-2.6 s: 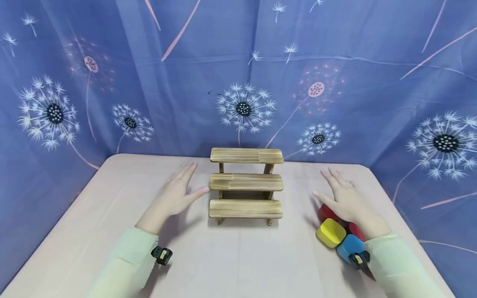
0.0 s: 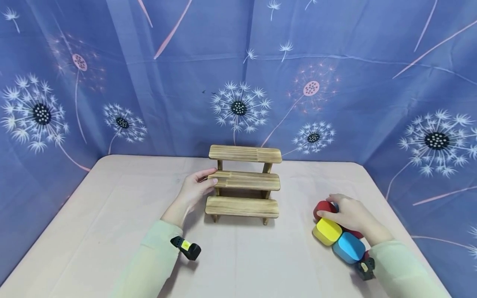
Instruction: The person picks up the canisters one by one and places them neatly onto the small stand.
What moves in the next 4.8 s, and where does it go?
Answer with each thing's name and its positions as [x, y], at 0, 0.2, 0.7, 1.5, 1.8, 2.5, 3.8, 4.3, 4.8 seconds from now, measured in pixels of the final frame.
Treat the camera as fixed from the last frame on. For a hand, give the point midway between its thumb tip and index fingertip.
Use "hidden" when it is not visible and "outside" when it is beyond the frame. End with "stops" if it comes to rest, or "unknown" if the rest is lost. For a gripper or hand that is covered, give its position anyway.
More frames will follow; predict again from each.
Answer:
round red canister: [323, 210] [323, 210] [324, 209] [326, 198] [328, 193] [320, 184] [306, 170] [301, 167] [297, 164]
right hand: [325, 205] [325, 205] [326, 205] [325, 194] [327, 190] [318, 178] [304, 165] [299, 161] [295, 159]

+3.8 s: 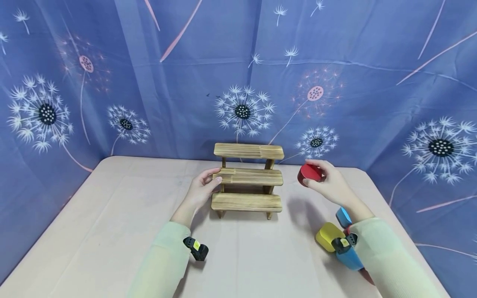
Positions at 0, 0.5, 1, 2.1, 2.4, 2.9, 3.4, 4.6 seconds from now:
round red canister: [309, 175] [304, 171] [300, 168] [285, 158] [282, 158] [275, 155] [266, 152] [247, 146]
right hand: [307, 170] [303, 165] [299, 163] [286, 154] [282, 153] [274, 150] [265, 147] [246, 142]

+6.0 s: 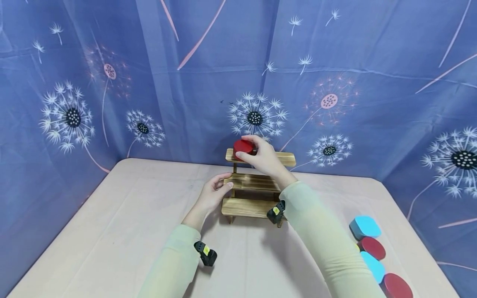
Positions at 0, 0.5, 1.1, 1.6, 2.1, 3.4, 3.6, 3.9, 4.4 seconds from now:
right hand: [242, 145] [241, 145] [246, 146] [253, 148] [261, 151] [285, 165] [291, 169] [301, 171] [314, 177]

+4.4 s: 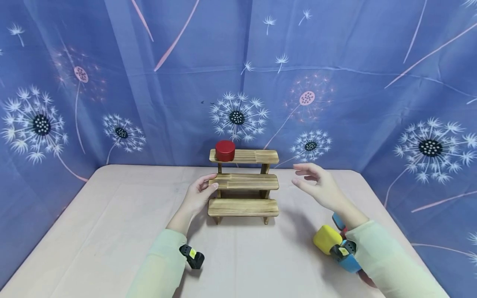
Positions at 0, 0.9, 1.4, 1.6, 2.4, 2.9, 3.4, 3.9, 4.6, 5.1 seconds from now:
round red canister: [366, 279] [366, 279] [366, 279] [366, 279] [366, 279] [366, 279] [366, 279] [366, 279] [366, 279] [364, 269]
right hand: [296, 173] [313, 185] [322, 193] [326, 197] [339, 208] [343, 213] [349, 221] [357, 229] [371, 248] unknown

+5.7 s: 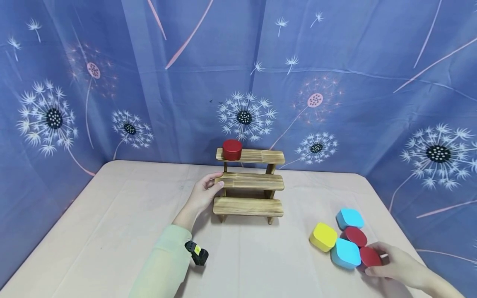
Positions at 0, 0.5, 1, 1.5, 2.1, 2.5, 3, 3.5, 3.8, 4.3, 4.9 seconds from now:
round red canister: [369, 259] [354, 239] [346, 228] [347, 217] [343, 203] [341, 198] [338, 188] [330, 183] [327, 181] [321, 177] [311, 172]
round red canister: [354, 238] [334, 223] [324, 216] stops
right hand: [370, 259] [357, 239] [349, 229] [349, 215] [344, 203] [342, 197] [338, 187] [329, 180] [327, 177] [321, 174] [313, 168]

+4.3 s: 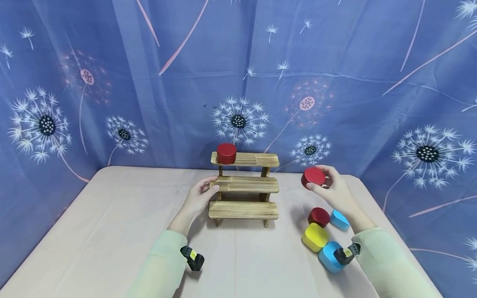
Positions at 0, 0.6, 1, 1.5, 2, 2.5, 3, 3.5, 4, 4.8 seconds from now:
round red canister: [314, 178] [305, 174] [297, 170] [287, 160] [276, 156] [270, 153] [261, 152] [254, 153] stops
right hand: [314, 175] [306, 170] [298, 165] [289, 156] [278, 154] [270, 151] [262, 149] [256, 149] stops

